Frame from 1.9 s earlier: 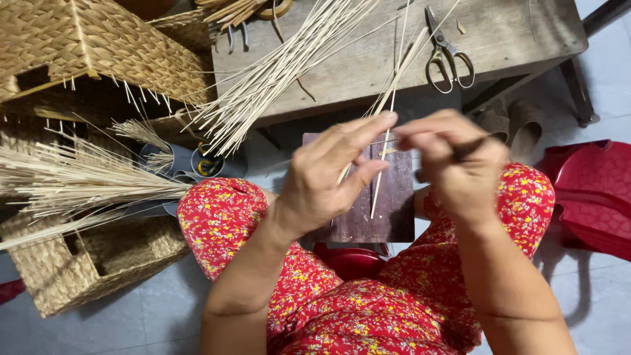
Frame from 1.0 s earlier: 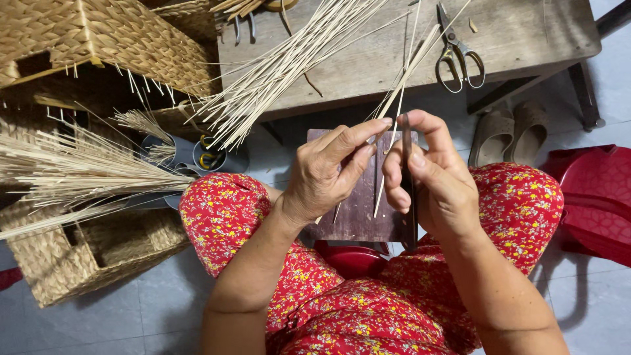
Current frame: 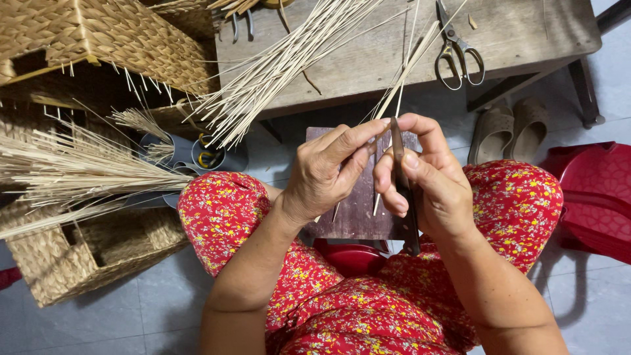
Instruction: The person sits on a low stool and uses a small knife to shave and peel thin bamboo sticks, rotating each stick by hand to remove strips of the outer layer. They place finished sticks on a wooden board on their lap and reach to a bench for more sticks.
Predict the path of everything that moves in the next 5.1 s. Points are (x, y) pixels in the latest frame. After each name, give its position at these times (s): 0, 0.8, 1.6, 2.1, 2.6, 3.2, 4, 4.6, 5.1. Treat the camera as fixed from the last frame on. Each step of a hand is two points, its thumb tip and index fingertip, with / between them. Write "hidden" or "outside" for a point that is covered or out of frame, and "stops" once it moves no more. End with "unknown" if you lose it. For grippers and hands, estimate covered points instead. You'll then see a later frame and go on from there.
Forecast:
small black-handled knife: (403, 185) (403, 189) (397, 189) (395, 185) (403, 189) (399, 190) (390, 197) (391, 192) (397, 187)
left hand: (367, 145)/(380, 118) (366, 145)/(379, 117) (364, 147)/(378, 119) (368, 146)/(376, 123) (370, 147)/(374, 126) (374, 147)/(377, 122) (368, 147)/(370, 131) stops
right hand: (412, 153)/(400, 123) (412, 157)/(400, 123) (405, 157)/(395, 126) (404, 152)/(394, 125) (411, 157)/(395, 124) (404, 158)/(393, 125) (395, 165)/(384, 135) (395, 158)/(384, 136) (401, 149)/(383, 128)

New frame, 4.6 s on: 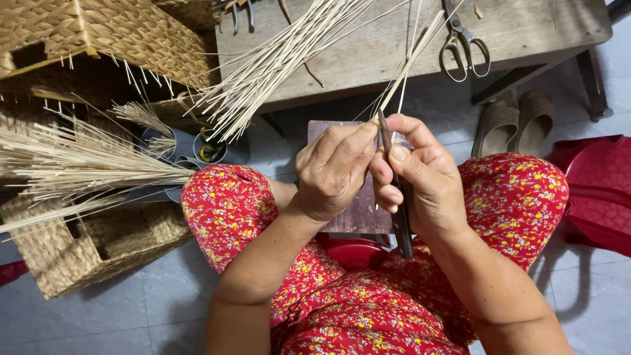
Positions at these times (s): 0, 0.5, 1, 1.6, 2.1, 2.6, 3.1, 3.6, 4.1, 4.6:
small black-handled knife: (394, 184) (400, 179) (397, 177) (398, 177) (397, 178) (385, 192) (361, 189) (347, 199) (370, 186) (362, 206)
thin bamboo strip: (377, 126) (378, 123) (377, 124) (379, 126) (379, 135) (374, 143) (330, 142) (324, 120) (347, 126) (284, 89)
left hand: (371, 139)/(372, 124) (373, 129)/(370, 122) (369, 131)/(369, 124) (363, 131)/(362, 114) (363, 143)/(369, 127) (365, 144)/(364, 119) (337, 118)/(323, 77) (331, 82)/(327, 82) (345, 124)/(345, 121) (278, 60)/(279, 64)
right hand: (399, 149)/(388, 127) (404, 141)/(387, 120) (398, 139)/(384, 126) (398, 141)/(387, 127) (401, 145)/(392, 130) (378, 150)/(371, 139) (340, 150)/(341, 146) (325, 168)/(324, 164) (348, 147)/(346, 141) (342, 173)/(340, 168)

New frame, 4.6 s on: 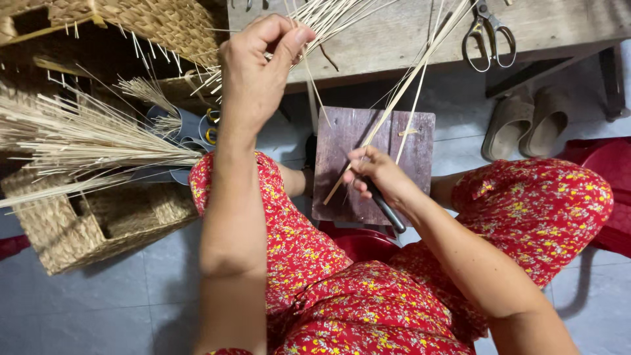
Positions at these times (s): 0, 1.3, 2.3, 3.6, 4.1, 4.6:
small black-handled knife: (375, 194) (491, 160) (472, 166) (458, 167) (449, 159) (435, 161)
thin bamboo strip: (308, 67) (387, 91) (460, 154) (459, 130) (414, 122) (271, 61)
left hand: (304, 34)/(304, 39) (385, 97)/(379, 94) (451, 161)/(444, 166) (419, 80)/(422, 65) (406, 131)/(402, 133) (277, 62)/(276, 63)
right hand: (356, 160)/(354, 155) (525, 125)/(504, 109) (496, 120)/(478, 121) (452, 135)/(445, 143) (447, 127)/(439, 126) (424, 132)/(418, 128)

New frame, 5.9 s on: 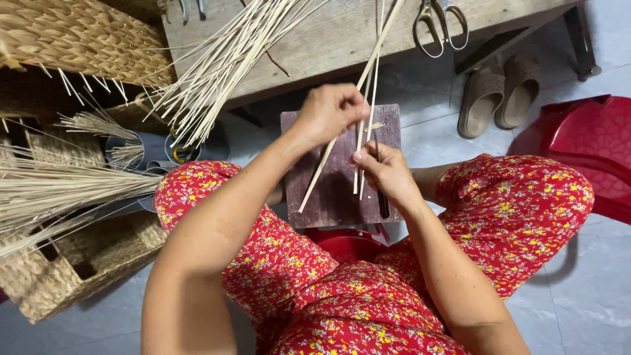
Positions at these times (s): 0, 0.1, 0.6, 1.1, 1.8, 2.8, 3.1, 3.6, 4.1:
small black-handled knife: (380, 177) (377, 179) (435, 136) (463, 81) (463, 85) (359, 171) (386, 177) (397, 217) (469, 309)
thick bamboo stick: (355, 97) (355, 97) (355, 97) (355, 97) (354, 101) (382, 137) (350, 131) (123, 207) (174, 259)
thin bamboo strip: (365, 104) (354, 102) (452, 62) (470, 20) (457, 17) (451, 16) stops
left hand: (364, 107)/(359, 110) (356, 87)/(353, 90) (332, 109)/(333, 103) (335, 139)/(331, 128) (339, 145)/(331, 143) (315, 163)/(322, 140) (325, 170)/(330, 164) (252, 206)/(264, 194) (382, 316)/(388, 299)
right hand: (356, 153)/(357, 163) (353, 156)/(355, 165) (433, 96)/(429, 98) (454, 38)/(456, 47) (468, 32)/(475, 28) (341, 151)/(332, 145) (372, 150)/(362, 134) (383, 216)/(380, 205) (435, 287)/(442, 274)

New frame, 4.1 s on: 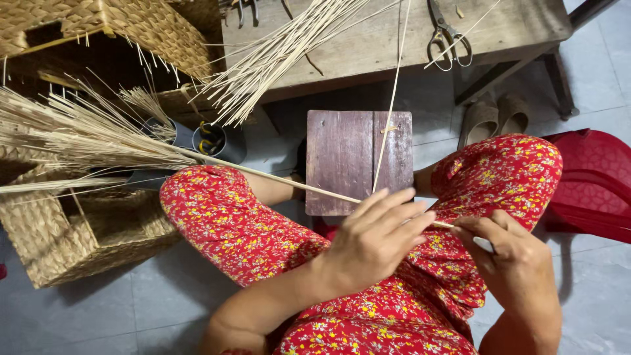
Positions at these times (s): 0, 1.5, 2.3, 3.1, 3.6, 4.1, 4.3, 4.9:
small black-handled knife: (488, 247) (458, 255) (455, 260) (451, 263) (446, 259) (447, 244) (445, 241) (435, 241)
thick bamboo stick: (246, 171) (373, 197) (379, 198) (374, 209) (364, 211) (360, 206) (357, 205) (362, 205)
left hand: (417, 239)/(424, 221) (421, 222)/(432, 216) (421, 226)/(432, 217) (419, 234)/(427, 230) (416, 234)/(420, 229) (405, 224)/(406, 224) (405, 223)/(403, 224) (409, 223)/(407, 228)
right hand: (457, 231)/(464, 218) (487, 261)/(436, 225) (483, 261)/(432, 230) (471, 268)/(443, 247) (461, 256)/(441, 242) (467, 245)/(447, 227) (464, 243)/(446, 227) (449, 238)/(428, 227)

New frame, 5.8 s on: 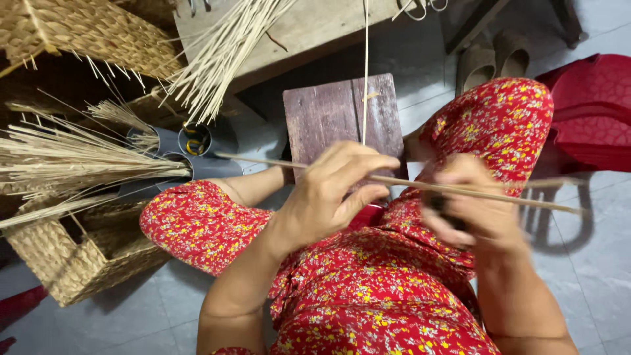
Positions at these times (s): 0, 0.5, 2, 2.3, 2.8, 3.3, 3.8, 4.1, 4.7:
small black-handled knife: (439, 202) (402, 185) (423, 96) (471, 41) (476, 28) (369, 96) (369, 95) (368, 96) (357, 106)
thick bamboo stick: (394, 181) (413, 137) (391, 129) (373, 153) (305, 131) (350, 104) (348, 108) (349, 109) (338, 103)
left hand: (383, 188)/(380, 171) (390, 207)/(399, 218) (360, 187)/(375, 196) (336, 204)/(348, 214) (299, 181)/(311, 181) (348, 132)/(350, 127) (340, 129)/(352, 130) (345, 136)/(352, 134) (342, 129)/(338, 127)
right hand: (462, 196)/(453, 180) (413, 201)/(411, 175) (432, 98)/(467, 40) (474, 54)/outside (467, 31)/(469, 9) (352, 97)/(355, 103) (350, 98)/(349, 94) (349, 101)/(349, 90) (340, 111)/(346, 112)

